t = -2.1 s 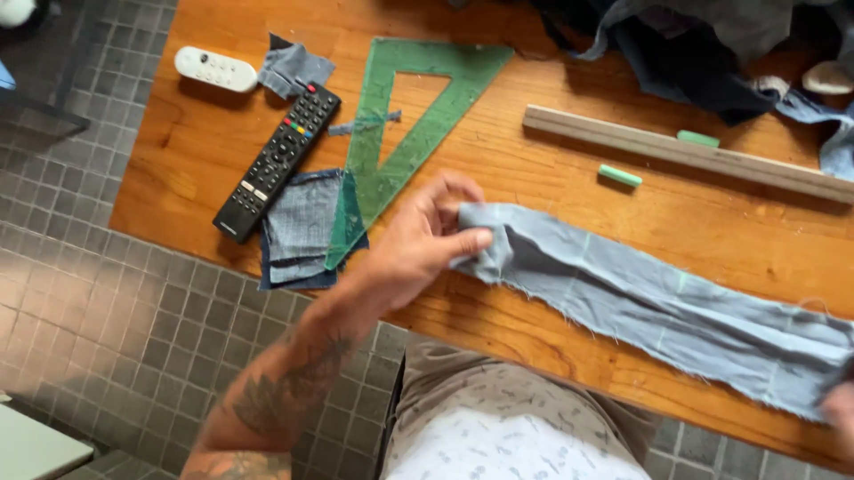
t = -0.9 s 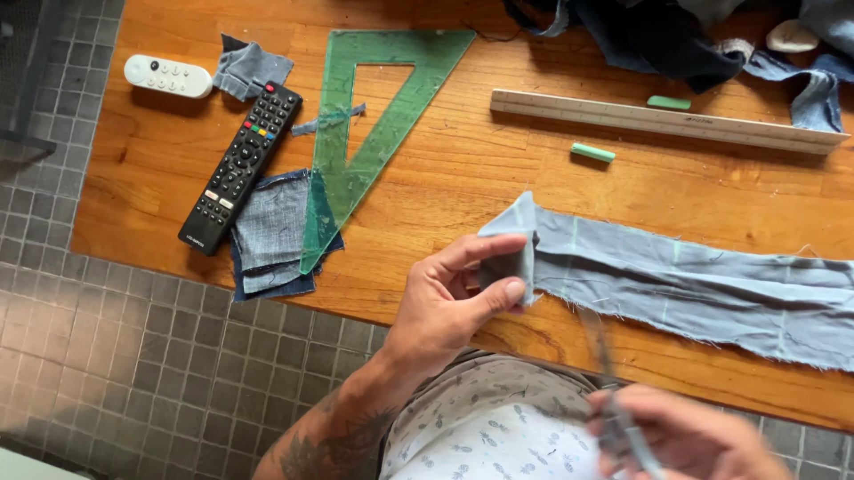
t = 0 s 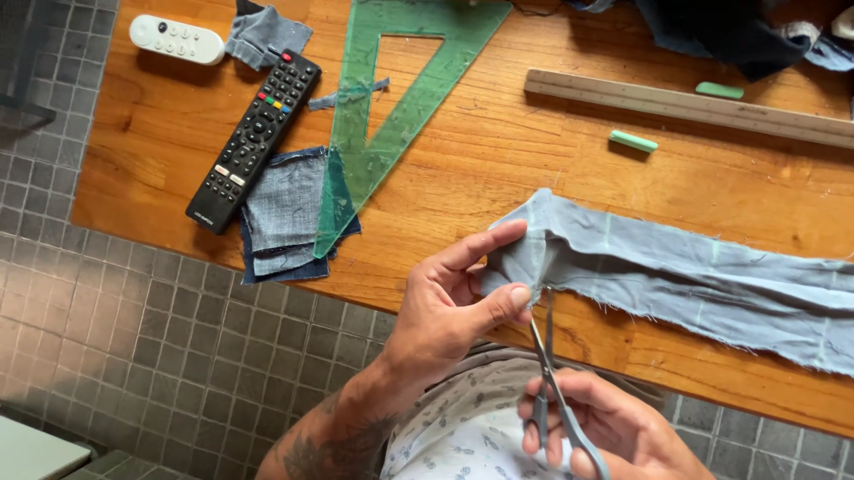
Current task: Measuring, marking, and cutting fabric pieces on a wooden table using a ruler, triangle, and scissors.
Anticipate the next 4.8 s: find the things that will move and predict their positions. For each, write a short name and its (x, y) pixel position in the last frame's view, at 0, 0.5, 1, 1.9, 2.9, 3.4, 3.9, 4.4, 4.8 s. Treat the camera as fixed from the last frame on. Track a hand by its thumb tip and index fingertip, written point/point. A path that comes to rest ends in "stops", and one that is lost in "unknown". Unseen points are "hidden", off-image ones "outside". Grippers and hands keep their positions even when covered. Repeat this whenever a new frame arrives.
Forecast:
grey-handled scissors: (550, 377) (529, 319) (524, 302) (523, 287) (535, 305) (536, 307) (554, 307) (543, 298) (537, 306)
left hand: (527, 294)/(521, 227) (533, 301)/(525, 229) (529, 299)/(521, 234) (537, 308)/(523, 228) (543, 319)/(529, 223) (542, 325)/(531, 229) (539, 295)/(535, 235) (541, 304)/(532, 233) (535, 290)/(530, 229)
right hand: (571, 460)/(530, 388) (556, 431)/(525, 360) (565, 430)/(537, 358) (556, 417)/(535, 345) (548, 411)/(534, 350) (544, 395)/(533, 343) (556, 408)/(544, 348) (554, 402)/(539, 342) (543, 405)/(535, 347)

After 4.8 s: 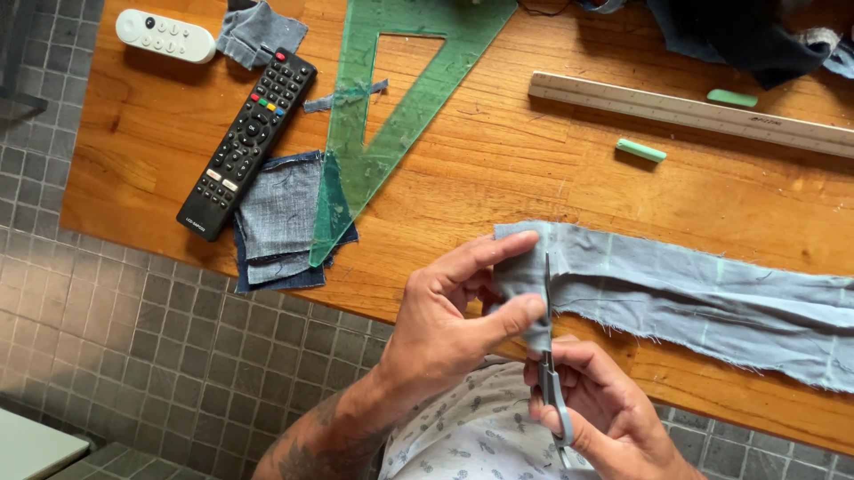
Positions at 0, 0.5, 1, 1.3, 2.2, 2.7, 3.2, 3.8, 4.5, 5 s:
grey-handled scissors: (548, 357) (550, 353) (552, 346) (553, 341) (556, 325) (554, 318) (580, 319) (693, 315) (714, 337) (672, 407)
long light blue fabric strip: (702, 303) (703, 307) (706, 305) (707, 304) (714, 307) (717, 306) (715, 306) (778, 309) (768, 315) (809, 298)
narrow light blue fabric piece: hidden hidden hidden hidden hidden hidden (489, 246) (407, 176) stops
left hand: (538, 303)/(534, 240) (548, 313)/(540, 242) (553, 323)/(548, 245) (553, 324)/(548, 248) (547, 335)/(546, 257) (542, 330)/(542, 255) (505, 295)/(508, 218) (593, 254)/(592, 220) (607, 308)/(629, 301) (650, 312)/(714, 268)
right hand: (544, 418)/(537, 358) (551, 413)/(538, 351) (552, 404)/(539, 340) (547, 395)/(538, 337) (552, 384)/(550, 327) (547, 370)/(547, 319) (578, 383)/(562, 321) (670, 372)/(681, 314) (682, 393)/(692, 320) outside/(646, 417)

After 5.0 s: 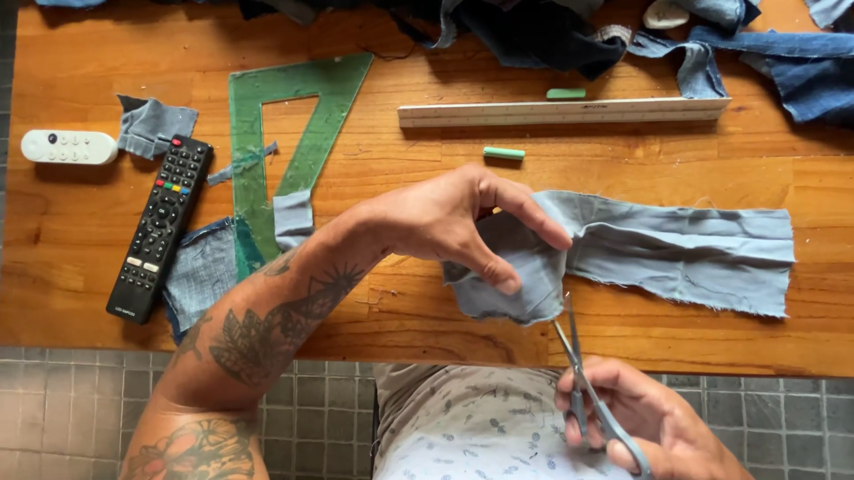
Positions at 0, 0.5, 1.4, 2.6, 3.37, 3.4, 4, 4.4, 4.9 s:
grey-handled scissors: (579, 373) (564, 362) (603, 360) (599, 347) (595, 351) (595, 351) (596, 349) (599, 345) (605, 339)
long light blue fabric strip: (621, 251) (614, 251) (646, 250) (628, 256) (616, 260) (615, 260) (622, 263) (629, 264) (634, 268)
left hand: (515, 293)/(562, 243) (504, 302)/(558, 251) (555, 348)/(609, 306) (585, 320)/(627, 298) (592, 332)/(580, 342) (591, 330)/(577, 342) (579, 326)/(568, 320) (573, 331)/(565, 330) (567, 344)/(566, 306)
right hand: (613, 454)/(565, 388) (593, 436)/(556, 372) (665, 450)/(584, 367) (616, 437)/(576, 361) (611, 440)/(584, 358) (609, 439)/(584, 360) (608, 432)/(586, 362) (609, 429)/(585, 357) (614, 423)/(587, 351)

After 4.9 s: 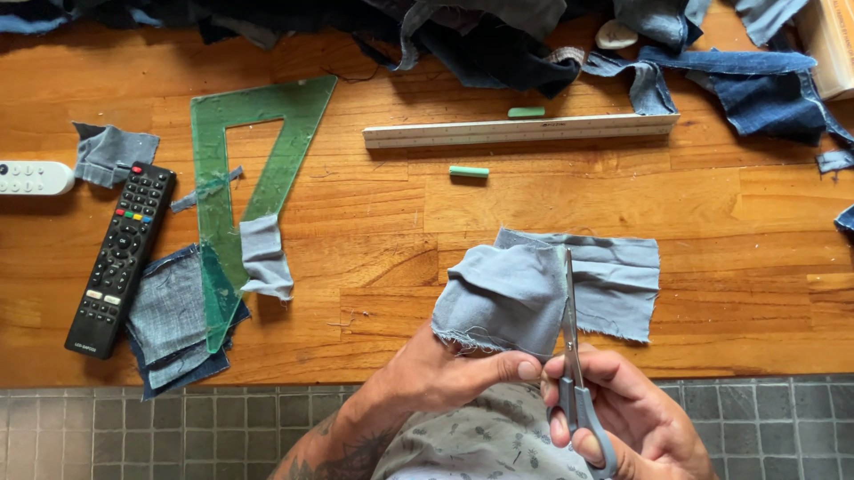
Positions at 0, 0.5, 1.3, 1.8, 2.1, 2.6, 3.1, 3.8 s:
grey-handled scissors: (572, 355) (578, 339) (627, 253) (633, 248) (634, 254) (567, 255) (562, 221) (614, 287)
long light blue fabric strip: (598, 284) (603, 283) (549, 277) (549, 275) (521, 265) (522, 277) (529, 271) (531, 252)
light blue fabric square: hidden hidden (441, 309) (276, 253) stops
left hand: (535, 363)/(535, 324) (536, 372)/(536, 353) (462, 318)/(488, 318) (498, 328)/(497, 318) (420, 271)/(445, 253) (499, 301)/(505, 276) (486, 293)/(503, 268) (500, 290)/(535, 271)
right hand: (583, 440)/(556, 367) (596, 428)/(560, 352) (606, 296)/(616, 251) (607, 290)/(625, 247) (605, 299)/(626, 255) (598, 320)/(559, 267) (579, 280)/(550, 221) (624, 367)/(584, 307)

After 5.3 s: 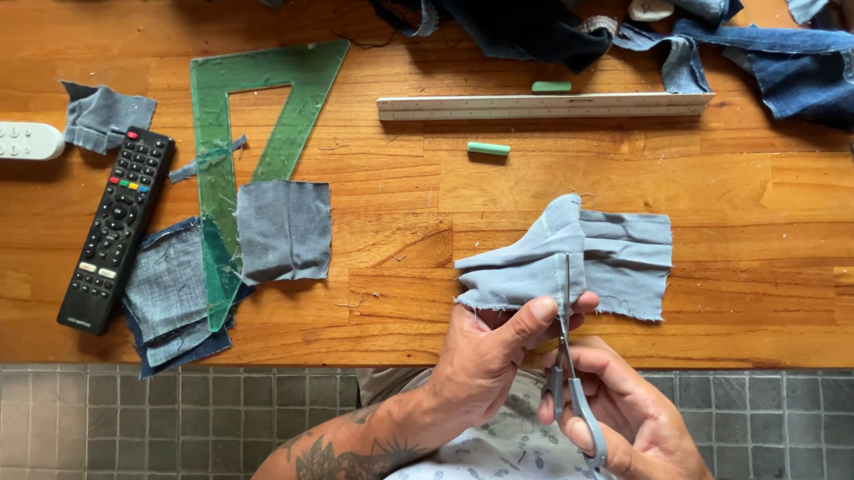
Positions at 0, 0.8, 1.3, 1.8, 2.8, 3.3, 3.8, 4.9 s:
grey-handled scissors: (564, 357) (565, 352) (575, 348) (581, 343) (590, 327) (601, 305) (595, 287) (654, 254)
long light blue fabric strip: (567, 263) (567, 260) (574, 265) (579, 266) (604, 266) (622, 261) (618, 252) (584, 264)
light blue fabric square: hidden hidden hidden hidden hidden hidden (521, 293) (291, 186)
left hand: (553, 306)/(564, 272) (559, 303)/(574, 278) (564, 320)/(581, 294) (562, 330)/(578, 323) (554, 349)/(568, 326) (559, 353)/(555, 351) (554, 357)/(568, 343) (543, 292)/(476, 202)
right hand: (581, 430)/(549, 363) (575, 422)/(546, 360) (585, 424)/(559, 358) (589, 427)/(571, 353) (607, 398)/(571, 332) (615, 382)/(578, 314) (598, 348)/(580, 284) (629, 299)/(635, 254)

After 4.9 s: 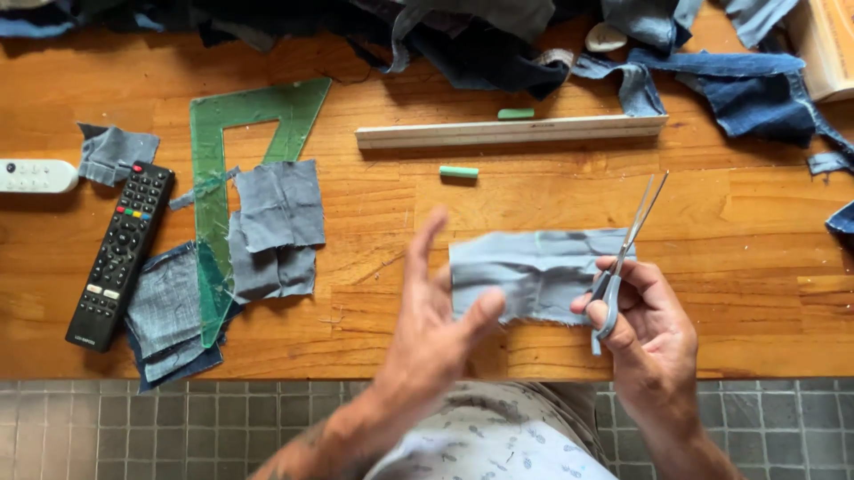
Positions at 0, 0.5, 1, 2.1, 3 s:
grey-handled scissors: (618, 267) (589, 292) (541, 286) (550, 190) (477, 349)
long light blue fabric strip: (536, 276) (525, 284) (476, 277) (484, 238) (439, 231)
left hand: (499, 303)/(447, 220) (512, 316)/(491, 294) (454, 294)/(431, 288) (489, 288)/(464, 248) (506, 284)/(413, 248)
right hand: (594, 309)/(602, 267) (583, 344)/(573, 294) (602, 317)/(529, 299) (568, 249)/(542, 190) (492, 424)/(459, 379)

